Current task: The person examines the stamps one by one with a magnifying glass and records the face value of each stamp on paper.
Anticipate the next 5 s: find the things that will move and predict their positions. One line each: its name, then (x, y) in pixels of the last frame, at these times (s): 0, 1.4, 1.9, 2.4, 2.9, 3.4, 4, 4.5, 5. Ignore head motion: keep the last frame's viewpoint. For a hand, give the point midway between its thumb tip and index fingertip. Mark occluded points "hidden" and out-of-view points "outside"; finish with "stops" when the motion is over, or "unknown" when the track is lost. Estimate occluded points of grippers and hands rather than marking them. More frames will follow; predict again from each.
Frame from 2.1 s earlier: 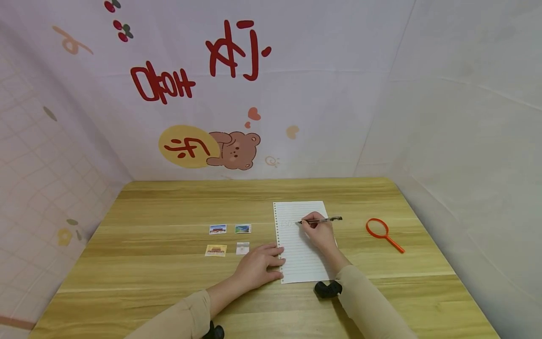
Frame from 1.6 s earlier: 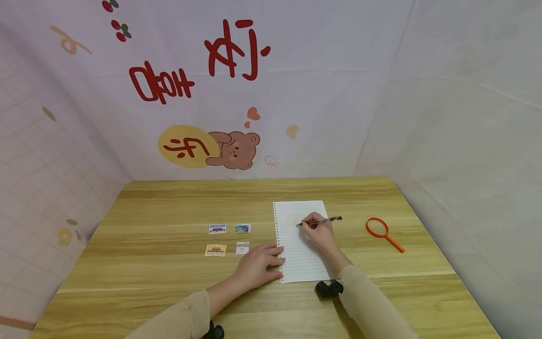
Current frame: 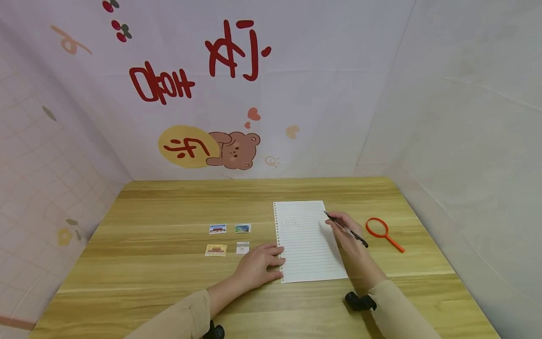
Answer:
black gel pen: (346, 229) (355, 242) (363, 242) (358, 237) (356, 238) (356, 240) stops
left hand: (285, 271) (285, 270) (285, 269) (284, 270) (285, 269) (284, 268) (274, 264) (251, 260) (221, 251)
right hand: (329, 219) (352, 224) (357, 222) (354, 226) (352, 227) (352, 230) (356, 229) (380, 229) (394, 234)

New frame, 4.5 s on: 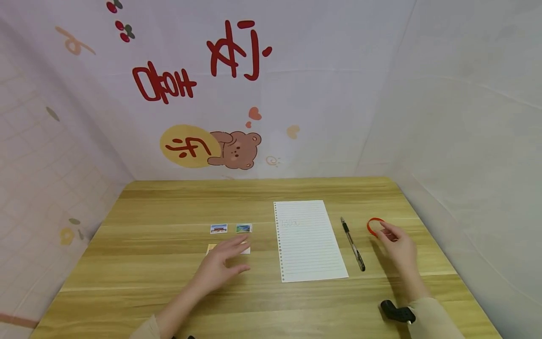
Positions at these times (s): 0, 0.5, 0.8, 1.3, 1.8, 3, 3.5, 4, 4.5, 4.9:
red magnifying glass: (384, 234) (384, 234) (384, 234) (385, 235) (385, 235) (378, 226) (352, 227) (323, 229) (291, 234) (273, 239)
left hand: (251, 258) (221, 250) (214, 249) (230, 249) (240, 249) stops
right hand: (381, 228) (395, 234) (395, 237) (394, 240) (394, 239) (387, 233) (360, 233) (330, 234) (296, 238) (277, 243)

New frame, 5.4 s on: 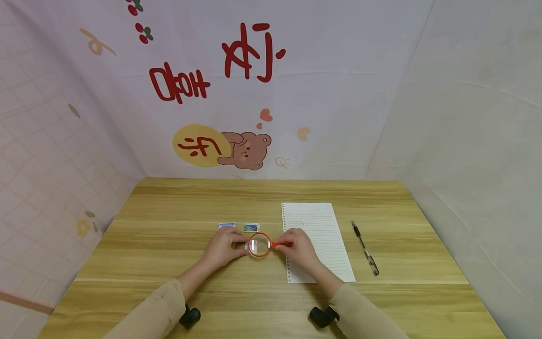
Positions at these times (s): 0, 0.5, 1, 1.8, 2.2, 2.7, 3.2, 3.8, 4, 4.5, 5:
red magnifying glass: (270, 244) (268, 243) (266, 244) (279, 242) (301, 241) (343, 237) (382, 237) (397, 240) (395, 243) stops
right hand: (275, 247) (272, 247) (270, 247) (284, 246) (307, 245) (350, 242) (390, 242) (406, 247) (404, 249) stops

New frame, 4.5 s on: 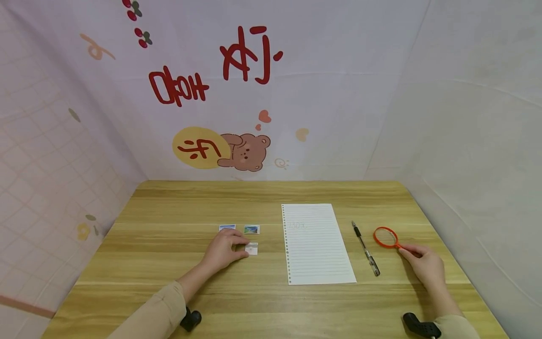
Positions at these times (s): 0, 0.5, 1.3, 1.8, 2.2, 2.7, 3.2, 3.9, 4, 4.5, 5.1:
right hand: (404, 250) (403, 251) (412, 250) (414, 245) (392, 239) (370, 239) (362, 240) (359, 239) stops

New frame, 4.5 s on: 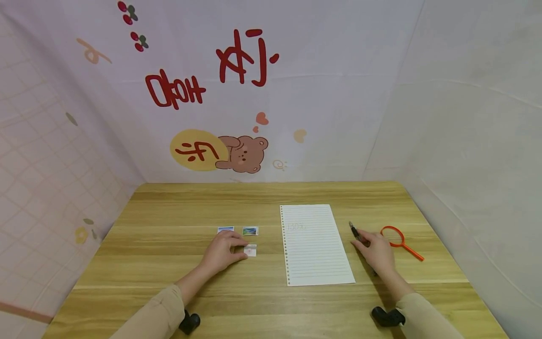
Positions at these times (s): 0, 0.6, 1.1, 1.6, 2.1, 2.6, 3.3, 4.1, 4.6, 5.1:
black gel pen: (363, 248) (364, 246) (365, 249) (358, 249) (351, 250) (346, 244) (352, 233) (348, 227) (345, 224) (344, 224)
left hand: (247, 252) (247, 252) (250, 250) (279, 260) (294, 267) stops
right hand: (357, 238) (359, 236) (358, 237) (350, 235) (342, 235) (337, 230) (335, 224) (328, 222) (326, 223) unknown

